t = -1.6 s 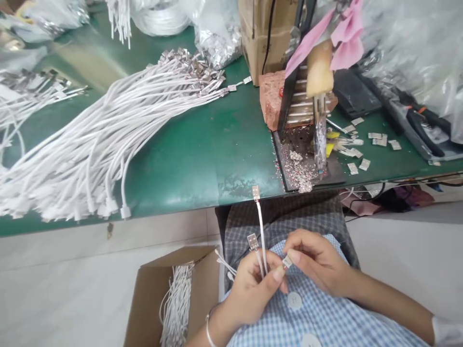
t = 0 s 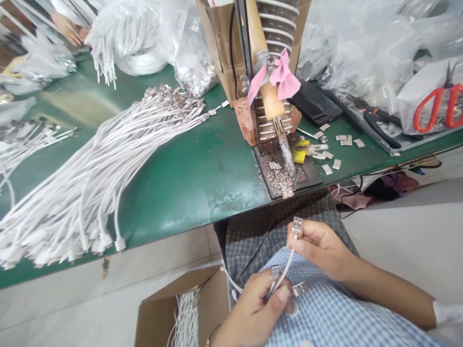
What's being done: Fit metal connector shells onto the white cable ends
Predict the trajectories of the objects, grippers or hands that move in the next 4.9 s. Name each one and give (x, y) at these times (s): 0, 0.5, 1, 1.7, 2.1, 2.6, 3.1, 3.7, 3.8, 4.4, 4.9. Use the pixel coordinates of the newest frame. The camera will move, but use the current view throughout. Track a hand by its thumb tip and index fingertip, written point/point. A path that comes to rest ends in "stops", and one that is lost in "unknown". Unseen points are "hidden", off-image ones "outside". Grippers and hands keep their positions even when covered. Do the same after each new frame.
small bunch of white cables with metal connectors: (273, 287) (281, 285) (284, 278) (292, 268) (292, 259) (290, 233) (291, 202) (292, 194) (292, 194) (293, 192) (293, 196)
left hand: (287, 289)/(289, 307) (285, 283)/(296, 305) (288, 279)/(289, 293) (286, 265)/(293, 272) (287, 258)/(293, 263) (280, 237)/(288, 236) (283, 208)/(290, 206) (284, 197)/(290, 196) (284, 197)/(289, 196) (286, 195)/(291, 194) (285, 200)/(290, 200)
right hand: (295, 242)/(293, 252) (289, 263)/(296, 272) (286, 262)/(296, 267) (312, 249)/(292, 255) (308, 245)/(303, 261) (321, 214)/(319, 225) (310, 195)/(311, 201) (309, 188)/(311, 195) (308, 188)/(310, 195) (309, 189)/(312, 196) (308, 193)/(309, 199)

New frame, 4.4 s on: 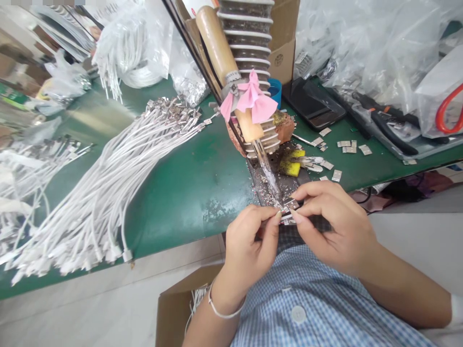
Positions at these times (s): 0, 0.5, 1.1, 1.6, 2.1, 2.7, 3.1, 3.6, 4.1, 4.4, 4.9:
small bunch of white cables with metal connectors: (283, 216) (283, 220) (287, 230) (286, 229) (290, 240) (284, 251) (287, 253) (290, 255) (292, 257) (292, 259) (153, 311)
left hand: (276, 218)/(281, 218) (276, 223)/(281, 224) (279, 234)/(285, 234) (278, 231)/(284, 232) (280, 242)/(286, 241) (272, 252)/(281, 252) (275, 258)/(284, 258) (278, 257)/(286, 258) (281, 259)/(289, 259) (281, 263)/(289, 263) (138, 326)/(147, 320)
right hand: (299, 214)/(301, 223) (298, 218)/(299, 226) (305, 227)/(307, 235) (305, 229)/(306, 237) (319, 233)/(321, 241) (325, 242)/(319, 243) (317, 250)/(315, 251) (317, 251)/(313, 254) (316, 255)/(311, 256) (314, 258)/(310, 259) (299, 267)/(296, 256)

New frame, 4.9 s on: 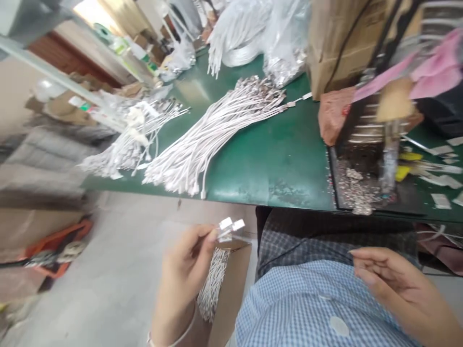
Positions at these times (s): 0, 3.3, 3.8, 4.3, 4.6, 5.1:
small bunch of white cables with metal connectors: hidden hidden (81, 64) (180, 170) (218, 196) (191, 218)

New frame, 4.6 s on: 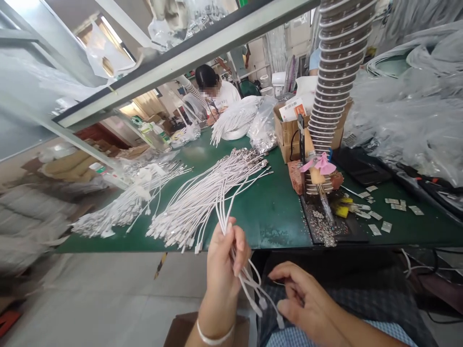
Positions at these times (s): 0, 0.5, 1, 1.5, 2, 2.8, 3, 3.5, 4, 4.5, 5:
small bunch of white cables with metal connectors: (229, 236) (207, 257) (192, 250) (204, 256) (317, 327) (334, 317) (336, 314) (327, 322) (326, 318) (329, 317) (320, 305)
left hand: (233, 226)/(237, 223) (188, 228)/(192, 226) (139, 204)/(156, 213) (206, 231)/(221, 242) (326, 339)/outside (344, 325)/outside (344, 325)/outside outside/(320, 346) (327, 325)/(329, 338) (341, 328)/(346, 341) (339, 315)/(331, 315)
right hand: (281, 307)/(270, 281) (266, 322)/outside (275, 309)/(282, 344) (286, 304)/(281, 275) (395, 297)/(370, 284) (353, 308)/(353, 320) (370, 311)/(359, 298) (387, 291)/(383, 298) (372, 286)/(371, 296) (351, 320)/(336, 310) (347, 313)/(344, 314)

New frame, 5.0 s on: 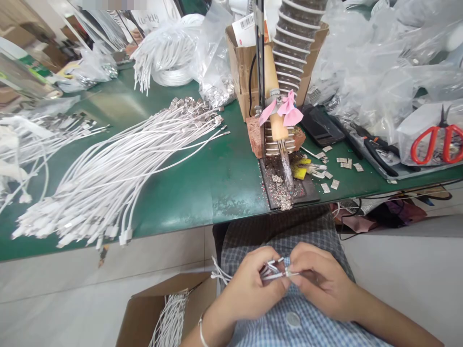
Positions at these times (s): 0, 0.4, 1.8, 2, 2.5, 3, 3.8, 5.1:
small bunch of white cables with metal connectors: (271, 274) (267, 268) (280, 269) (282, 273) (282, 280) (284, 284) (279, 276) (277, 268)
left hand: (287, 277)/(280, 278) (289, 270)/(281, 278) (283, 265)/(295, 266) (284, 268)/(296, 269) (283, 275)/(295, 273) (286, 280)/(302, 271) (282, 279)/(294, 271) (289, 268)/(286, 270)
right hand: (295, 276)/(292, 279) (301, 272)/(296, 270) (305, 256)/(301, 252) (303, 259)/(303, 257) (306, 268)/(301, 256) (313, 269)/(306, 271) (309, 256)/(306, 260) (310, 259)/(303, 259)

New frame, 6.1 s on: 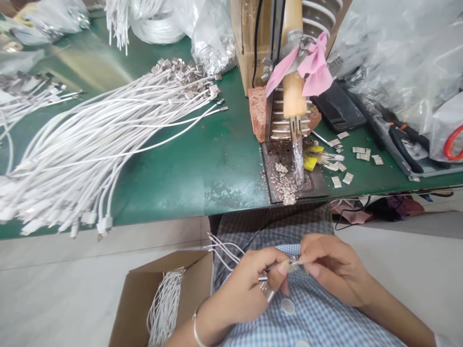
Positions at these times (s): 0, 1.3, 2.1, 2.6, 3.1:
small bunch of white cables with metal connectors: (268, 277) (268, 270) (271, 222) (274, 217) (275, 219)
left hand: (288, 267)/(292, 282) (288, 259)/(288, 267) (287, 212)/(287, 215) (288, 205)/(291, 207) (290, 206)/(292, 207)
right hand: (309, 265)/(302, 267) (314, 256)/(308, 252) (311, 210)/(309, 213) (312, 203)/(312, 204) (312, 205)/(313, 205)

